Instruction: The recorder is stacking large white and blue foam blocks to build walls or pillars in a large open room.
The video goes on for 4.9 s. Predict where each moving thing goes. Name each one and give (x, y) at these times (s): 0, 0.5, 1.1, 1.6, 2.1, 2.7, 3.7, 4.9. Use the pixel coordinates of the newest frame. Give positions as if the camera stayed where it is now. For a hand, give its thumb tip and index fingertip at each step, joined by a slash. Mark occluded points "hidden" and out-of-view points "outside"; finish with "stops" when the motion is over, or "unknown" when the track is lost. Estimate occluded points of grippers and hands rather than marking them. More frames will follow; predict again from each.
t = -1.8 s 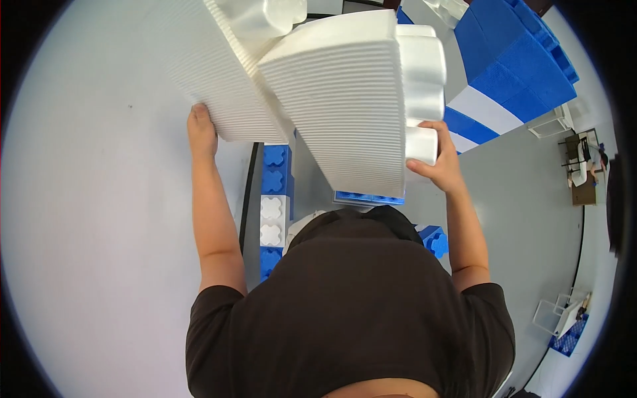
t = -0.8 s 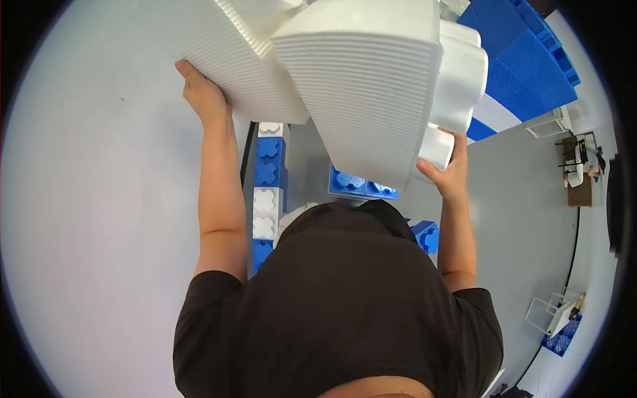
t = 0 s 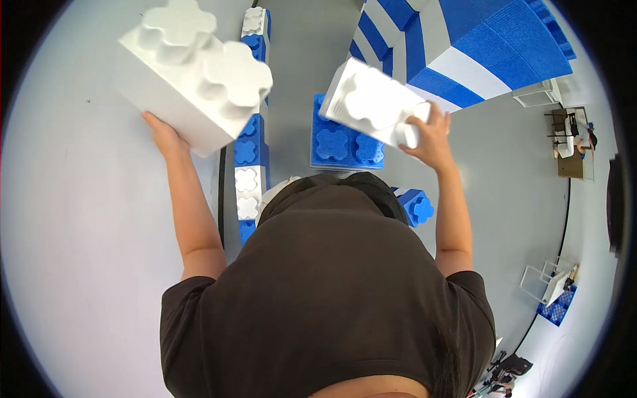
white foam block: (374, 102) (359, 97) (356, 102) (355, 100) (354, 100) (355, 100) (348, 100) (348, 103)
white foam block: (194, 80) (204, 115) (210, 151) (216, 158) (221, 165) (215, 180) (227, 195) (219, 188)
left hand: (144, 115)/(160, 105) (162, 152)/(178, 144) (180, 198)/(192, 184) unknown
right hand: (405, 147)/(409, 120) (383, 120)/(374, 96) (379, 119)/(366, 94) (378, 121)/(362, 87) (379, 120)/(364, 87) (325, 111)/(323, 80) (349, 105)/(321, 79) (363, 75)/(369, 64)

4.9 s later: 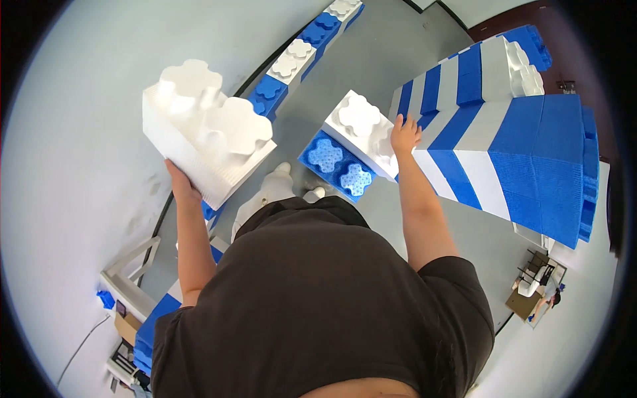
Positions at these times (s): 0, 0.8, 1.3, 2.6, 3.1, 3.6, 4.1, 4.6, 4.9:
white foam block: (207, 131) (242, 104) (239, 123) (247, 128) (319, 131) (339, 161) (346, 172) (354, 173) (357, 172)
left hand: (166, 159)/(182, 151) (189, 128)/(204, 127) (186, 148)/(201, 144) (195, 148)/(213, 143) (238, 130)/(250, 129) (273, 144)/(265, 139) (270, 155)/(269, 155) (321, 167)/(313, 131) (330, 169)/(320, 130)
right hand: (396, 118)/(408, 112) (386, 137)/(395, 135) (385, 129)/(399, 122) (389, 133)/(406, 128) (340, 172)/(360, 131) (364, 195)/(378, 146) (357, 205)/(369, 166) (358, 201)/(365, 157) (355, 198)/(364, 157)

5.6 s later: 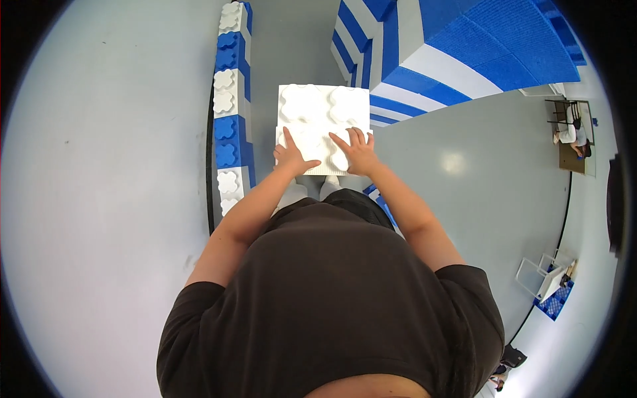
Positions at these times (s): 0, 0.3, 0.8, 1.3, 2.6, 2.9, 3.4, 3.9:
white foam block: (322, 149) (324, 148) (323, 149) (325, 148) (311, 139) stops
left hand: (318, 167)/(282, 131) (318, 150)/(283, 129) (288, 126)/(271, 128) (291, 132)/(277, 134) (276, 265)/(279, 268) (236, 251)/(236, 250) (252, 284)/(257, 285) (272, 280)/(276, 279)
right hand: (351, 168)/(331, 135) (340, 163)/(337, 127) (355, 125)/(367, 112) (354, 129)/(368, 114) (325, 135)/(320, 116) (308, 154)/(301, 126) (303, 150)/(290, 126) (261, 191)/(257, 184)

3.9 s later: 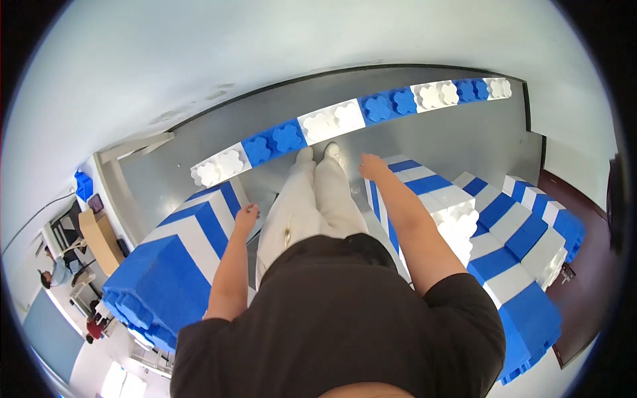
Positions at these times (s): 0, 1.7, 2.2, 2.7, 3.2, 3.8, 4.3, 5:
left hand: (255, 205)/(254, 205) (290, 157)/(279, 135) (301, 151)/(294, 129) (273, 163)/(262, 142) (272, 153)/(271, 128) (272, 152)/(277, 131) (270, 157)/(272, 133) (244, 162)/(249, 139)
right hand: (360, 168)/(362, 158) (322, 139)/(306, 128) (340, 129)/(325, 120) (373, 119)/(354, 108) (318, 142)/(307, 119) (304, 144)/(287, 124) (306, 147)/(289, 123) (309, 141)/(292, 122)

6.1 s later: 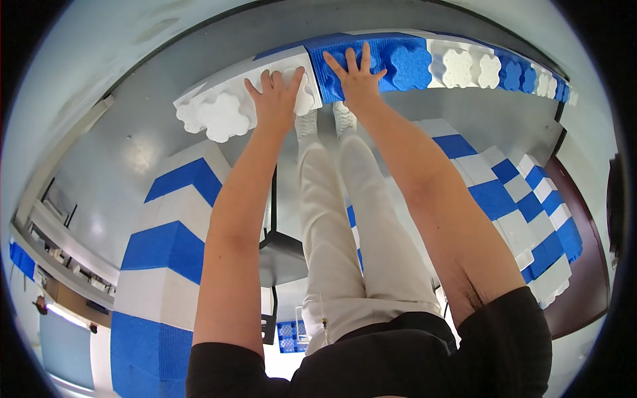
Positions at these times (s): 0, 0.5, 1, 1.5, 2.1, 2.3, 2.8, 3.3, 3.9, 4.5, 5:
left hand: (286, 106)/(302, 70) (224, 124)/(235, 85) (285, 121)/(290, 74) (292, 101)/(310, 68) (284, 102)/(303, 65) (282, 103)/(301, 68) (278, 109)/(294, 73) (278, 120)/(288, 77) (227, 136)/(225, 94) (209, 107)/(178, 113) (214, 90)/(225, 102)
right hand: (350, 90)/(325, 52) (349, 83)/(321, 53) (357, 86)/(331, 51) (353, 78)/(327, 52) (346, 81)/(319, 49) (343, 81)/(316, 54) (340, 86)/(315, 55) (335, 85)/(311, 57) (339, 85)/(313, 57) (296, 107)/(300, 59) (283, 103)/(246, 86)

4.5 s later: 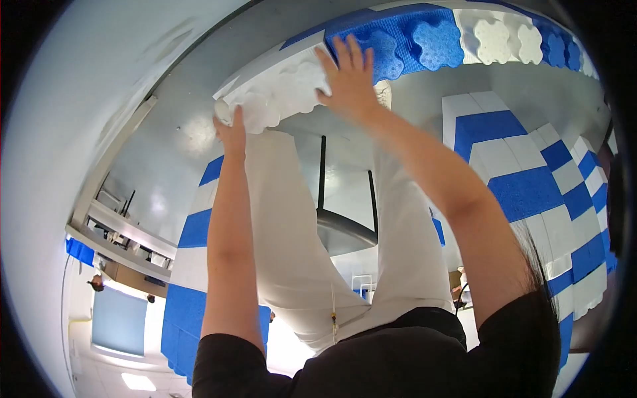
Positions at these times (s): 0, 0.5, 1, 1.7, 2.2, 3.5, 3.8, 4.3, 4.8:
white foam block: (275, 90) (287, 88) (286, 89) (284, 90) (292, 89) (293, 102) (284, 87) stops
left hand: (241, 105)/(216, 111) (244, 88)/(259, 95) (243, 97)/(254, 100) (241, 99)/(250, 102) (252, 97)/(258, 104) (252, 117)/(260, 126) (268, 102)/(225, 101) (338, 112)/(341, 64) (317, 93)/(332, 66)
right hand: (323, 97)/(316, 51) (312, 91)/(271, 82) (309, 98)/(270, 83) (303, 96)/(269, 85) (326, 95)/(281, 84) (337, 110)/(290, 102) (316, 91)/(275, 82) (379, 85)/(357, 39) (371, 62)/(337, 38)

